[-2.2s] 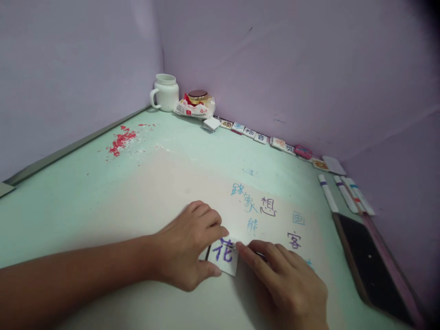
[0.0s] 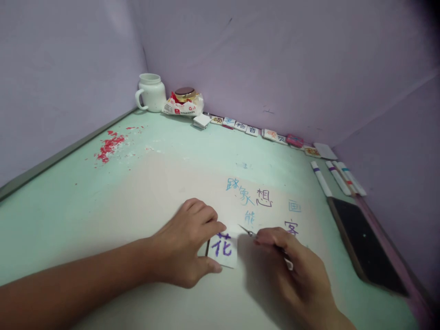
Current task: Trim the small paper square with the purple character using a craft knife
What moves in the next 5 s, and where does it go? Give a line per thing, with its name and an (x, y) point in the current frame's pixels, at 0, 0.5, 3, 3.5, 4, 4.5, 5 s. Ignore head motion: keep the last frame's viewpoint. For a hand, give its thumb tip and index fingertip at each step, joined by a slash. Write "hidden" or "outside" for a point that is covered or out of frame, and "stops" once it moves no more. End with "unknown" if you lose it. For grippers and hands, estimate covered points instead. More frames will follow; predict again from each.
small white square with purple character 花: (223, 248) (224, 242) (223, 247) (223, 247) (223, 245) (223, 240) (223, 238)
silver craft knife: (276, 248) (301, 266) hidden hidden (274, 269) (274, 263) (276, 248)
left hand: (215, 265)/(225, 236) (230, 271)/(227, 222) (215, 257)/(226, 233) (214, 256)/(226, 232) (220, 263)/(229, 225) (208, 255)/(226, 231) (203, 250)/(227, 226)
right hand: (268, 245)/(259, 247) (267, 249)/(261, 222) unknown

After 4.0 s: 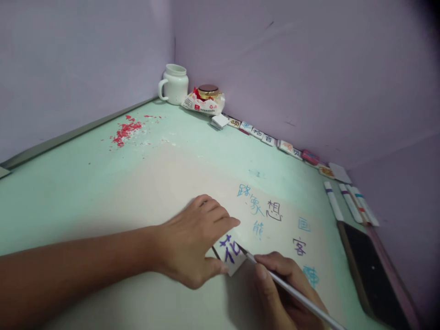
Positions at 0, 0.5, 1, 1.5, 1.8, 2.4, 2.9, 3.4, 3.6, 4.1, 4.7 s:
small white square with purple character 花: (230, 251) (232, 247) (232, 244) stops
silver craft knife: (289, 289) (288, 282) (290, 266) (276, 244) (266, 248) (254, 250) (251, 254) (251, 248) (253, 248) (250, 251) (253, 253)
left hand: (226, 270)/(239, 231) (215, 259)/(236, 238) (211, 253)/(238, 233) (220, 256)/(236, 228) (224, 254)/(236, 226) stops
right hand: (261, 260)/(259, 261) (266, 254)/(263, 237) (281, 258)/(279, 228) (282, 254)/(272, 243) (275, 254)/(260, 253) (264, 257)/(251, 246) (256, 256)/(246, 252) (260, 250)/(248, 248) (259, 251)/(248, 247) (261, 255)/(248, 253) (261, 253)/(249, 256)

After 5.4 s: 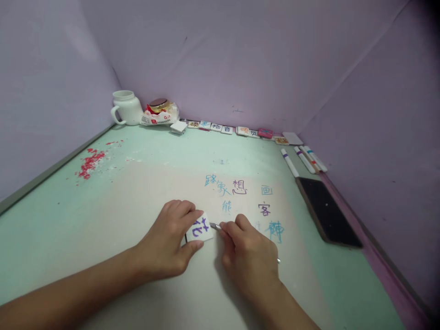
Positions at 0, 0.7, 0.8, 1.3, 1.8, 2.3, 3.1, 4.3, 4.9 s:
small white square with purple character 花: (199, 227) (197, 228) (199, 219) (201, 229) (210, 243) (201, 234) (198, 238) stops
silver craft knife: (225, 233) (238, 220) (242, 220) (244, 229) (238, 243) (259, 219) (254, 224) (233, 236) (230, 239)
left hand: (198, 237)/(206, 220) (194, 231)/(205, 213) (189, 227)/(208, 213) (198, 238)/(207, 212) (203, 251)/(217, 234) (201, 243)/(201, 218) (184, 251)/(213, 225) (188, 253)/(210, 230) (195, 252)/(210, 228)
right hand: (228, 229)/(222, 235) (236, 219)/(232, 220) (238, 218)/(234, 219) (231, 226)/(229, 226) (224, 240)/(222, 249) (241, 216)/(248, 237) (238, 221)/(241, 221) (230, 235)/(227, 240) (227, 234)/(227, 243)

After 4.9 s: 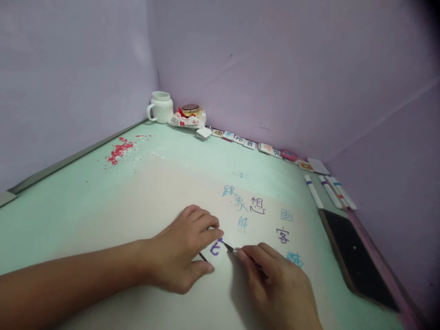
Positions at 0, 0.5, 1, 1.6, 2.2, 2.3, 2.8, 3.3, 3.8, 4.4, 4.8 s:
silver craft knife: (245, 258) (246, 259) (243, 260) (243, 265) (241, 259) (240, 259) (242, 268) (241, 265) (241, 264) (240, 269) (238, 269)
right hand: (243, 252)/(239, 262) (242, 251)/(242, 259) (239, 252)/(246, 266) (241, 255)/(247, 272) (245, 254)/(251, 268) (245, 254)/(249, 267) (243, 259)/(248, 274) (243, 258)/(247, 274) (243, 257)/(248, 272) (243, 261)/(246, 277) (241, 265)/(248, 278)

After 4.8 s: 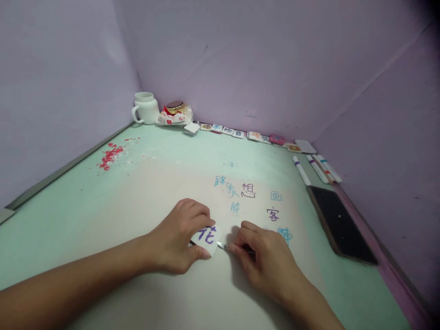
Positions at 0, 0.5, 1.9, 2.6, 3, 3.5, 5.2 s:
small white square with purple character 花: (206, 237) (205, 234) (207, 237) (206, 236) (206, 237) (206, 237) (199, 224)
silver craft knife: (232, 249) (234, 247) (236, 244) (236, 238) (235, 262) (229, 257) (259, 231)
left hand: (209, 249)/(215, 229) (210, 251)/(212, 228) (203, 245)/(216, 229) (204, 247)/(217, 227) (205, 248)/(216, 227) (204, 249)/(215, 229) (198, 232)/(199, 201)
right hand: (235, 245)/(242, 256) (236, 242)/(239, 251) (238, 239)/(243, 248) (238, 235)/(244, 247) (235, 255)/(243, 265) (233, 249)/(239, 262) (257, 223)/(258, 240)

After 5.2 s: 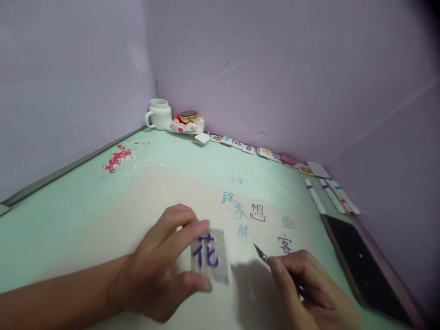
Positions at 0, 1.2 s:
silver craft knife: (275, 268) (266, 258)
left hand: (206, 262)/(211, 226) (207, 265)/(221, 234)
right hand: (273, 258)/(273, 279) (266, 252)/(267, 271)

